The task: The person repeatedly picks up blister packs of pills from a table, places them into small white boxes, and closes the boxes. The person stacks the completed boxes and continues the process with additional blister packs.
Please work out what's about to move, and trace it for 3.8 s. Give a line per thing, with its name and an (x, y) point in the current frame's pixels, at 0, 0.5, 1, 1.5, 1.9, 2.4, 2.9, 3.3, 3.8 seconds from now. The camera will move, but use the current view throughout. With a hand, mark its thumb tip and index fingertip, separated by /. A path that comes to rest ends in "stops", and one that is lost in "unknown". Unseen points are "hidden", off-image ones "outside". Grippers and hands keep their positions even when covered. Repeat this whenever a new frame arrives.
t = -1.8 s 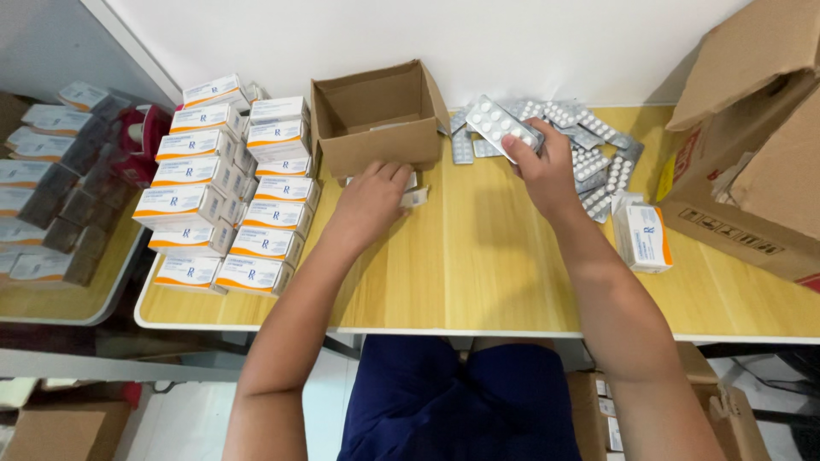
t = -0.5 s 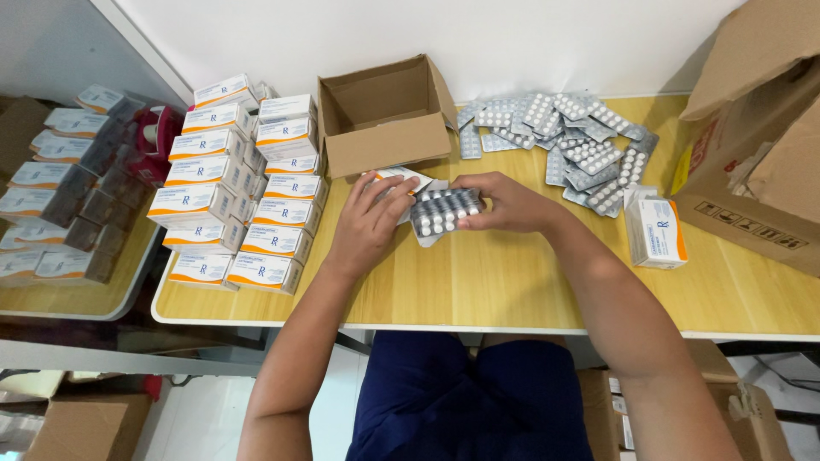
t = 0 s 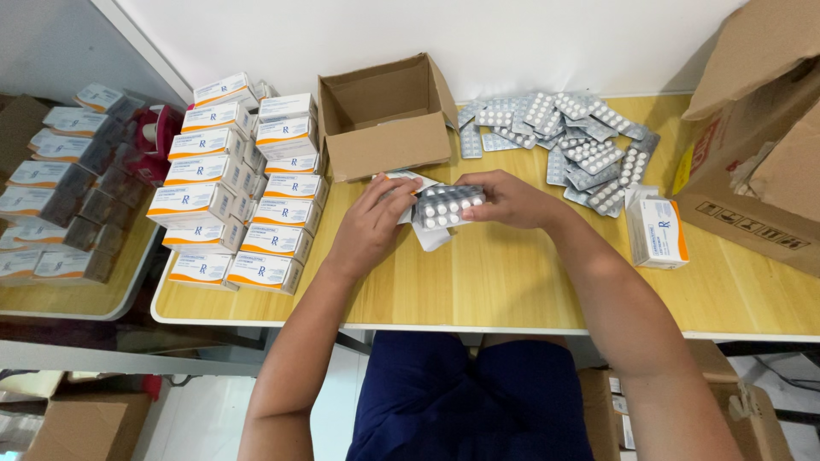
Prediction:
small white medicine box: (411, 196) (408, 197) (409, 199) (415, 206) (424, 207) (423, 209) (429, 213) (427, 210) (420, 206)
stack of pill blister packs: (450, 206) (444, 211) (443, 213) (445, 202) (448, 191) (454, 191) stops
left hand: (407, 219)/(412, 197) (409, 216)/(410, 195) (408, 218)/(414, 196) (419, 219)/(411, 180) (425, 220)/(418, 191) (426, 221)/(433, 201) (431, 227)/(436, 208) (434, 223)/(428, 196) (433, 217)/(412, 190)
right hand: (462, 216)/(451, 203) (455, 226)/(452, 206) (447, 228)/(446, 206) (453, 202)/(441, 192) (460, 178)/(455, 181) (475, 166)/(471, 173) (471, 172)/(467, 176) (482, 159)/(474, 156) (468, 179)/(467, 185)

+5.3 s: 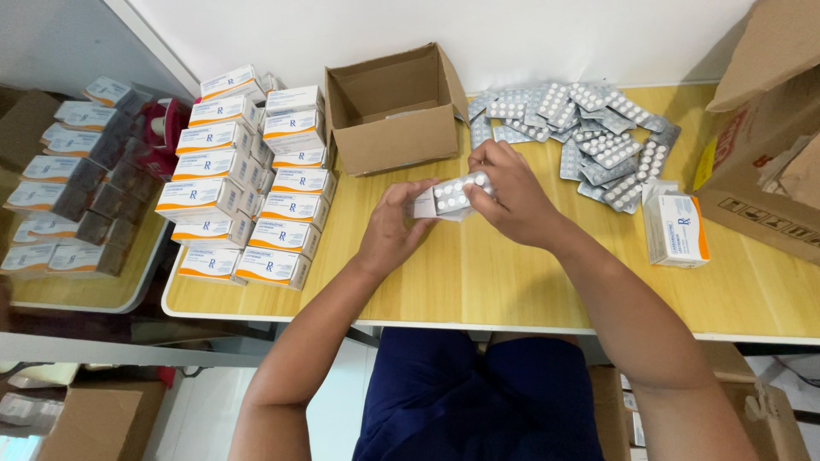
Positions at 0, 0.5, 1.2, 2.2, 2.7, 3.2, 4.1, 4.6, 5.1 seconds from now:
small white medicine box: (429, 204) (428, 204) (453, 215) (441, 171) (481, 170) (470, 175) stops
stack of pill blister packs: (460, 192) (463, 192) (454, 200) (435, 169) (475, 178) (468, 183) stops
left hand: (437, 217)/(419, 186) (438, 218)/(414, 190) (442, 228)/(434, 199) (458, 213)/(430, 171) (476, 199)/(473, 159) (477, 200)/(457, 163) (471, 201)/(459, 171) stops
right hand: (471, 189)/(475, 186) (465, 190)/(468, 189) (442, 217)/(458, 183) (455, 189)/(462, 153) (498, 161)/(490, 144) (487, 177)/(483, 159) (484, 183)/(481, 162) (480, 186)/(479, 164) (474, 184)/(477, 162)

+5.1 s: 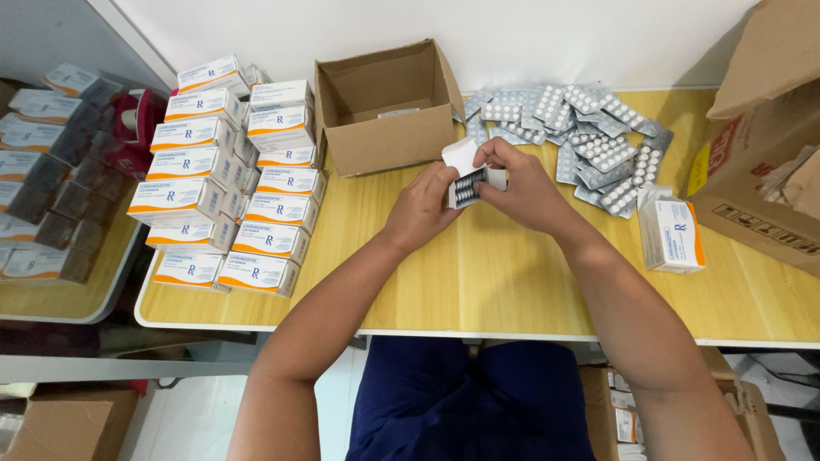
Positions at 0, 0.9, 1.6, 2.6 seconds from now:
small white medicine box: (466, 181) (468, 178) (469, 179) (455, 166)
stack of pill blister packs: (468, 188) (470, 186) (470, 184) (454, 164)
left hand: (464, 204)/(455, 172) (464, 204)/(456, 171) (464, 207)/(454, 172) (465, 188)/(442, 157)
right hand: (473, 186)/(478, 164) (469, 188)/(482, 166) (460, 194)/(480, 169) (503, 140)/(476, 147)

